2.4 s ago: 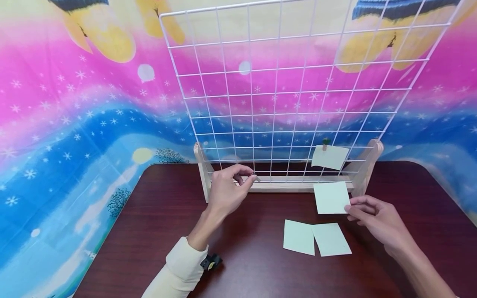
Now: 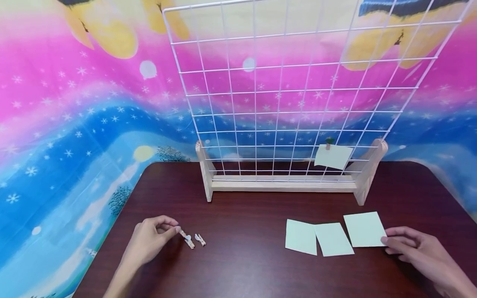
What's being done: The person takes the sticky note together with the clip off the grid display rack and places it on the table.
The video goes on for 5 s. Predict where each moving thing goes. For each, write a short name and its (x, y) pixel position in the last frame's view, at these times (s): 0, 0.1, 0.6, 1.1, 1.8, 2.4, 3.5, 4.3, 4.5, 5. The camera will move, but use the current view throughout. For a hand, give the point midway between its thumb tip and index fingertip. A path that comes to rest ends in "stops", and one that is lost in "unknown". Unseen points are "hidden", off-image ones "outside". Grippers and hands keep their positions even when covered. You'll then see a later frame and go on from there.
pale green sticky note: (365, 229) (365, 229) (365, 233) (365, 237) stops
left hand: (181, 229) (180, 231) (180, 236) (180, 238) (190, 217) (212, 202) (258, 168) (296, 153) (307, 151) (327, 147)
right hand: (387, 235) (385, 235) (384, 239) (386, 243) (374, 219) (358, 208) (348, 180) (349, 173) (348, 171) (346, 166)

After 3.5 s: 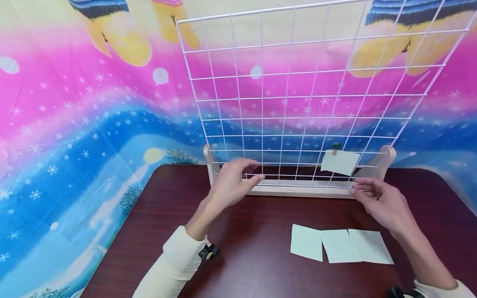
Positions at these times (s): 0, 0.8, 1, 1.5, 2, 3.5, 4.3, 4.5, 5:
pale green sticky note: (340, 162) (340, 162) (340, 162) (340, 162) (346, 162) (343, 167) (348, 180) (354, 185) (366, 198)
small wooden clip with green decoration: (335, 149) (335, 149) (335, 149) (335, 149) (336, 149) (335, 147) (315, 161) (311, 166) (296, 176)
left hand: (264, 171) (302, 157) (313, 155) (333, 152) (345, 149) (340, 143) (317, 158) (312, 162) (297, 173)
right hand: (355, 186) (356, 178) (355, 176) (353, 172) (352, 171) (353, 175) (361, 190) (366, 197) (378, 209)

